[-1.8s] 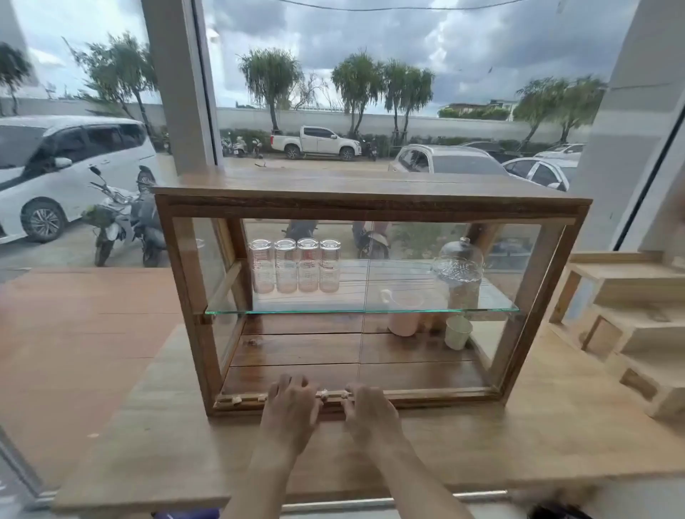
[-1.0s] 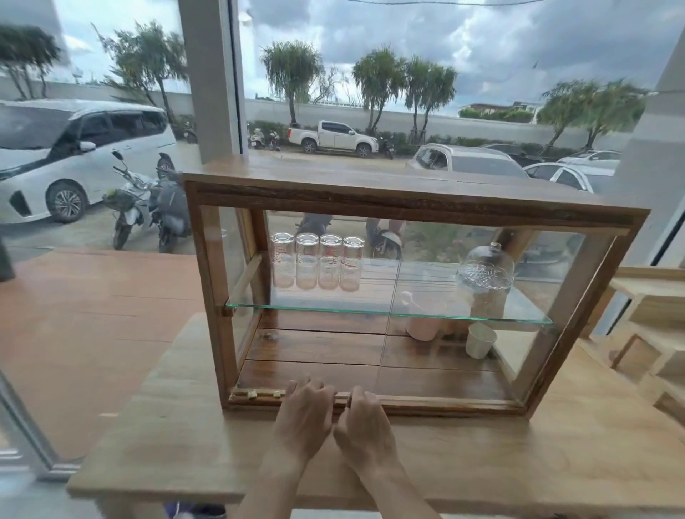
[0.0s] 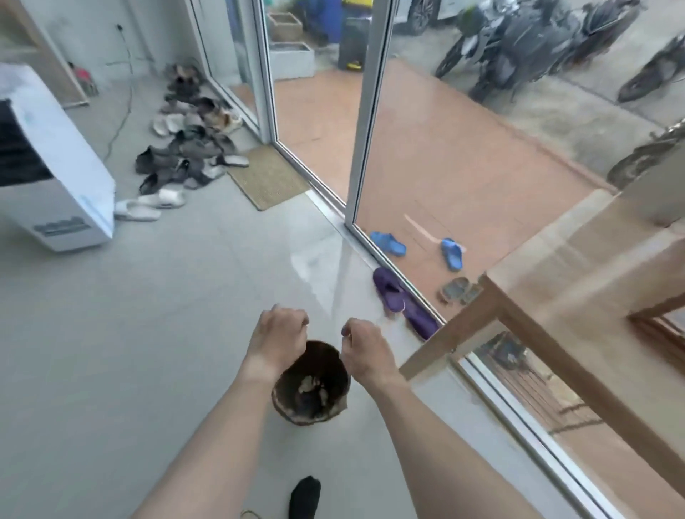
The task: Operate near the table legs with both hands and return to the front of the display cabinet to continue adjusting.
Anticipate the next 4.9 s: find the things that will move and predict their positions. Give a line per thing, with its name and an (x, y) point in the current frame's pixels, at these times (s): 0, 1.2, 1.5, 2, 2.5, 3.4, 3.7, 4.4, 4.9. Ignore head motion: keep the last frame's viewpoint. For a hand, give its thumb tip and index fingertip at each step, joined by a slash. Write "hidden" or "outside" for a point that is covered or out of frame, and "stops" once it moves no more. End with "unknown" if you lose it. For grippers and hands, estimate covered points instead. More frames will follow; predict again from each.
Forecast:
left hand: (299, 322)/(305, 323) (565, 332)/(578, 336) outside outside outside (324, 304)/(329, 299) (296, 321)/(301, 315) (414, 271)/(424, 272) (615, 282)/(632, 283)
right hand: (354, 338)/(345, 335) (671, 380)/(655, 365) outside outside outside (377, 314)/(371, 308) (346, 331)/(339, 320) (488, 300)/(479, 297) outside

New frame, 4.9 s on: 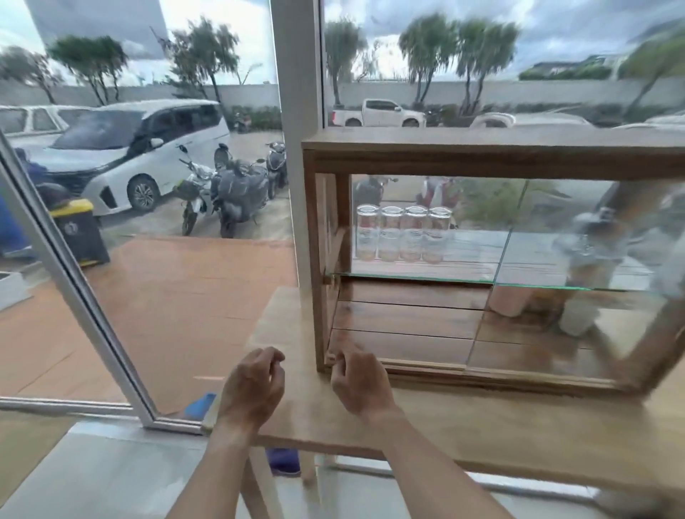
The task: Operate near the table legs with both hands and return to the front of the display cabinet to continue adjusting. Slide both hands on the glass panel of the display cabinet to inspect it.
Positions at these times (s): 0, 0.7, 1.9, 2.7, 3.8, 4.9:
left hand: (272, 367)/(282, 360) (352, 350)/(347, 359) outside outside (399, 408)/(403, 402) (401, 404)/(395, 372)
right hand: (343, 361)/(335, 360) (378, 353)/(368, 359) (161, 479)/(149, 484) (134, 513)/outside (600, 335)/(585, 317) (642, 268)/outside

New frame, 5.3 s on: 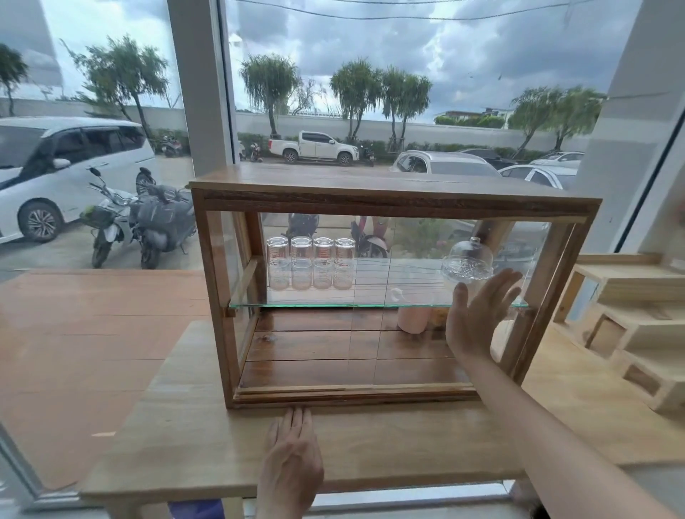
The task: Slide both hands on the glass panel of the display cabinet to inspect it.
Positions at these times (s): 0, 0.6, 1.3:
sliding glass door panel: (441, 306) (388, 305) (315, 304)
right hand: (460, 282)/(507, 270) (409, 283)/(456, 270) (340, 290)/(384, 267)

